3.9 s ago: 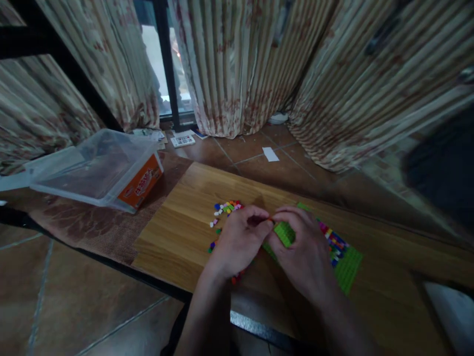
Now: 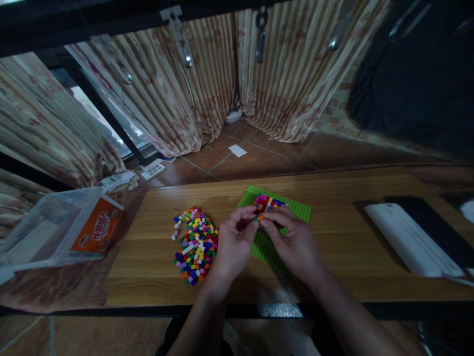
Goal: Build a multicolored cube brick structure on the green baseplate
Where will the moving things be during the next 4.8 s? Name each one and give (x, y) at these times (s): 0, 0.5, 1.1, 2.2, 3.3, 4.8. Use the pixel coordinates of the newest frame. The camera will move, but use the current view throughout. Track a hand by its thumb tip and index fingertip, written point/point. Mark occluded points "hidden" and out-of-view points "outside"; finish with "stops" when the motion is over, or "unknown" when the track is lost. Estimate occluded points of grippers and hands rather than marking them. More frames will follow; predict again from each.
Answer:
left hand: (260, 223)/(259, 213) (260, 224)/(258, 215) (249, 218)/(247, 210) (253, 221)/(254, 213) (249, 219)/(248, 211) (250, 219)/(250, 212)
right hand: (263, 221)/(256, 221) (267, 220)/(261, 219) (277, 218)/(273, 218) (275, 214)/(274, 220) (281, 222)/(281, 217) (273, 223)/(273, 220)

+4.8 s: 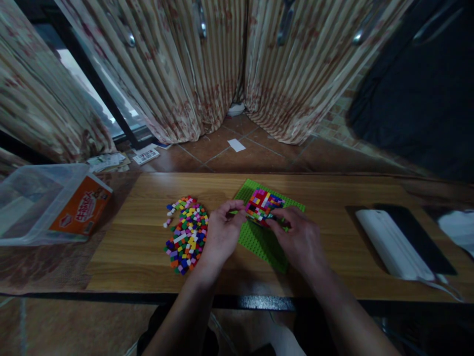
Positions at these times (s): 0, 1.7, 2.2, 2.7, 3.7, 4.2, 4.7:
green baseplate with multicolored brick cube: (267, 221) (267, 221) (267, 222) (266, 218) (255, 222) stops
left hand: (247, 213)/(247, 205) (243, 213)/(243, 205) (253, 223)/(255, 211) unknown
right hand: (268, 219)/(269, 216) (279, 216)/(270, 213) (282, 215)/(281, 202) (293, 215)/(289, 208) unknown

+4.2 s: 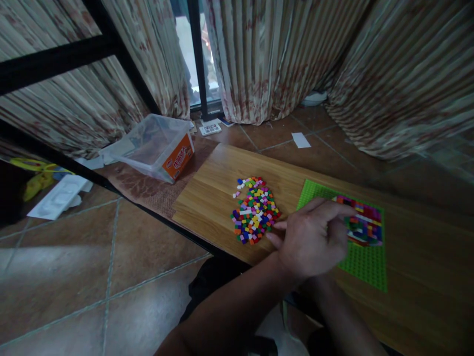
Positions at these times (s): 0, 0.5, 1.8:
left hand: (337, 220)/(359, 217) (318, 204)/(333, 203) (338, 234)/(348, 221)

